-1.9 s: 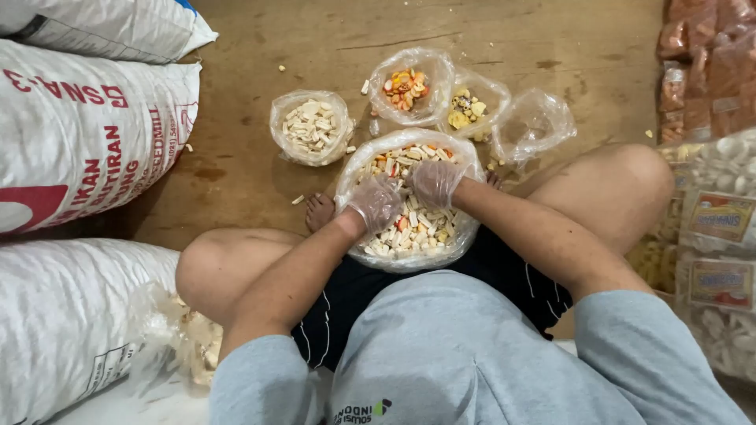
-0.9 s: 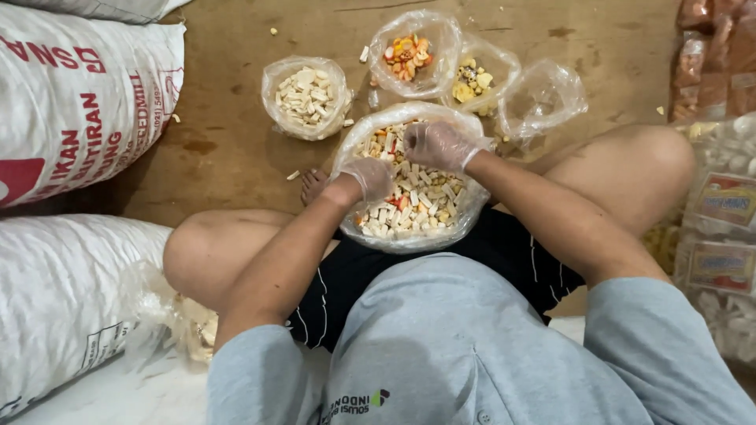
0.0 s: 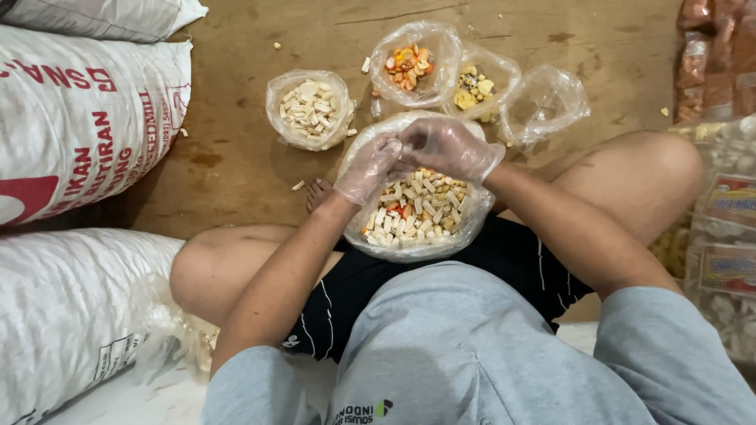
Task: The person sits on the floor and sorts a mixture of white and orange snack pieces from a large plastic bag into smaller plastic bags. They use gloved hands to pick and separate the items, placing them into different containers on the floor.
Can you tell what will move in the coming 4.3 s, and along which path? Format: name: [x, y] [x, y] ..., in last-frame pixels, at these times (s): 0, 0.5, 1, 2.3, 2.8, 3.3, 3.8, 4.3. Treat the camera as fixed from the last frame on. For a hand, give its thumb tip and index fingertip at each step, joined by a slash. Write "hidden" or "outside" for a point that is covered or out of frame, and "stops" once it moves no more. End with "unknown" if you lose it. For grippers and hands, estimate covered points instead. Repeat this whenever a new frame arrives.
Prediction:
handful of white snack pieces: hidden hidden hidden hidden [392, 170] [370, 139] hidden hidden
handful of white snack pieces: hidden hidden hidden hidden hidden [417, 162] [416, 167] [403, 152]
left hand: [403, 141]/[405, 134] [324, 95]/[317, 97] [363, 126]/[362, 114] [396, 192]/[389, 190] [390, 165]/[398, 157] [367, 138]/[371, 125] [297, 104]/[290, 97] [392, 124]/[395, 126]
right hand: [404, 161]/[401, 143] [404, 141]/[403, 126] [418, 158]/[408, 152] [408, 181]/[404, 175] [410, 172]/[410, 164] [414, 175]/[411, 162] [415, 178]/[411, 166] [404, 169]/[401, 148]

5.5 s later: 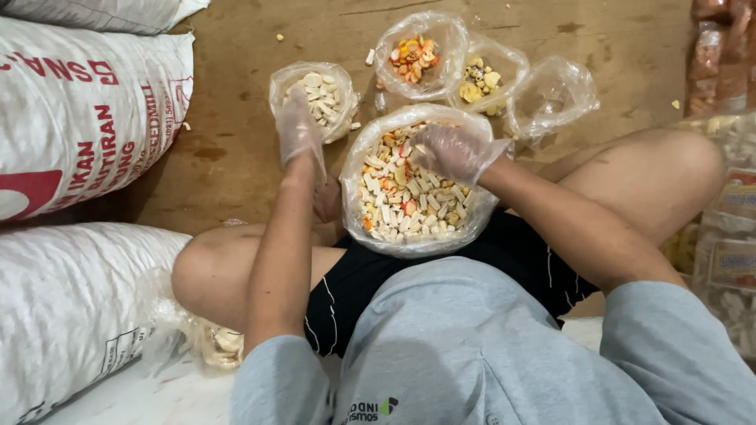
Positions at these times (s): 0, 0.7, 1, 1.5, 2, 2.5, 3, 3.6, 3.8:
handful of white snack pieces: hidden hidden hidden hidden [403, 160] [355, 103] hidden hidden hidden
left hand: [303, 86]/[294, 97] [391, 184]/[388, 185] [392, 171]/[389, 175] [393, 179]/[389, 164] [407, 172]/[402, 165] [364, 110]/[356, 104] [385, 144]/[377, 142] [386, 169]/[384, 162] [389, 169]/[387, 169]
right hand: [418, 161]/[414, 146] [419, 160]/[409, 155] [424, 158]/[416, 149] [425, 153]/[417, 145] [416, 162]/[418, 166] [413, 130]/[408, 136] [428, 135]/[420, 138] [420, 149]/[426, 149] [420, 161]/[417, 155]

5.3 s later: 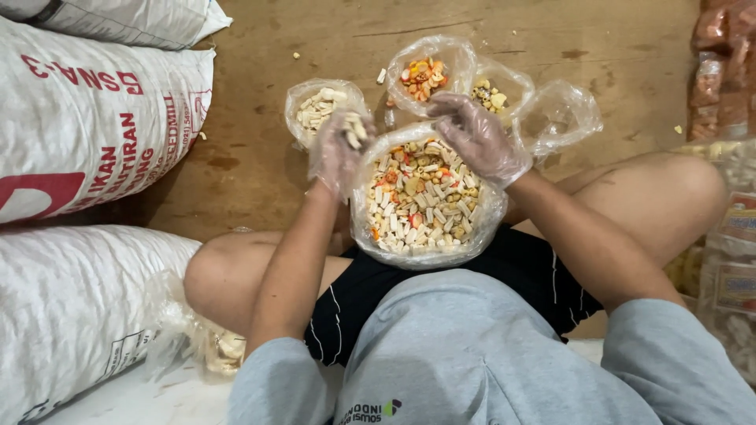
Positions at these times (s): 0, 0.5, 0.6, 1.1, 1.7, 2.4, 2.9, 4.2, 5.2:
left hand: [342, 104]/[355, 111] [314, 93]/[318, 100] [334, 93]/[335, 98] [401, 201]/[396, 200] [403, 200]/[397, 201] [409, 149]/[415, 161] [405, 138]/[406, 139] [408, 205]/[396, 207] [415, 167]/[416, 163]
right hand: [437, 126]/[432, 99] [424, 143]/[420, 130] [424, 157]/[423, 149] [417, 148]/[418, 150] [425, 162]/[431, 164] [436, 161]/[426, 154] [419, 164]/[419, 146] [417, 194]/[421, 185] [431, 155]/[428, 146]

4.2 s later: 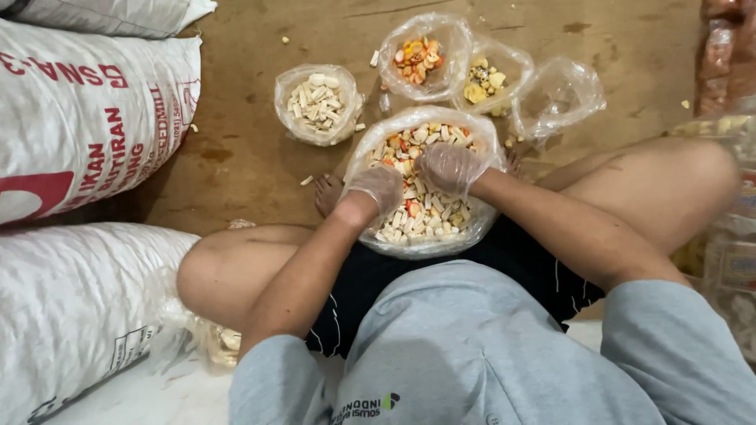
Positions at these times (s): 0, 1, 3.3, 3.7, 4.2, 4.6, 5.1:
handful of white snack pieces: hidden hidden hidden hidden [420, 180] [413, 161] [391, 156]
left hand: [404, 195]/[392, 197] [407, 158]/[408, 153] [414, 204]/[403, 200] [428, 218]/[410, 207] [416, 201]/[412, 196] [405, 163]/[410, 168] [373, 132]/[400, 139]
right hand: [413, 184]/[417, 173] [424, 144]/[420, 135] [440, 162]/[443, 149] [427, 201]/[439, 189] [436, 203]/[429, 191] [427, 171]/[421, 162] [408, 153]/[395, 135]

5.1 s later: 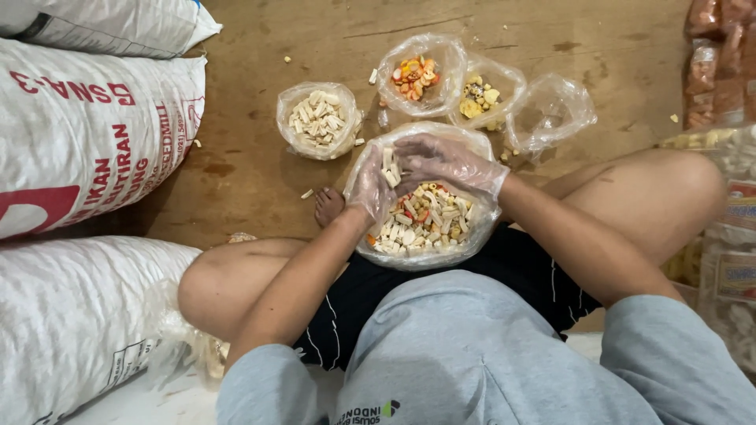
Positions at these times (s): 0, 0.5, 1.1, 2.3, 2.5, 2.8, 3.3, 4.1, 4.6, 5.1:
handful of white snack pieces: [390, 168] [332, 130] hidden hidden hidden hidden hidden hidden hidden hidden
handful of white snack pieces: hidden hidden hidden [423, 170] [424, 163] [419, 165] [315, 120] hidden hidden hidden
left hand: [373, 144]/[398, 151] [309, 111]/[345, 115] [395, 146]/[386, 144] [399, 201]/[396, 205] [402, 209]/[397, 209] [406, 205]/[400, 205] [403, 205]/[394, 205] [408, 221]/[403, 217] [394, 177]/[407, 180] [402, 162]/[410, 173]
right hand: [406, 164]/[393, 147] [427, 125]/[417, 122] [422, 178]/[425, 165] [417, 157]/[410, 157] [428, 138]/[411, 146] [419, 142]/[405, 148] [323, 90]/[318, 87] [430, 206]/[426, 183] [442, 199]/[441, 186] [438, 189]/[436, 187]

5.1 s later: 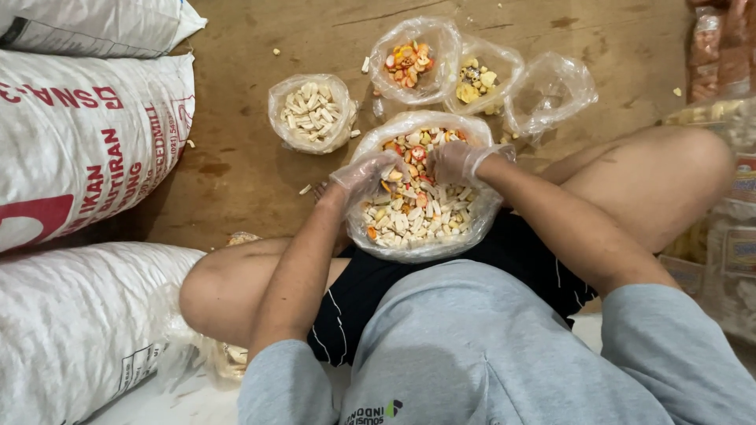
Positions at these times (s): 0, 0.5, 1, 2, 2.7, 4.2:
handful of white snack pieces: [393, 176] [392, 165] [397, 154] [399, 174] [400, 170] [391, 171]
left hand: [398, 157]/[406, 168] [394, 147]/[396, 134] [408, 160]/[410, 140] [410, 167]/[413, 145] [401, 161]/[402, 145] [397, 151]/[397, 156]
right hand: [436, 182]/[434, 180] [408, 154]/[408, 140] [404, 158]/[407, 147] [406, 170]/[405, 161] [414, 159]/[408, 144] [419, 119]/[424, 100]

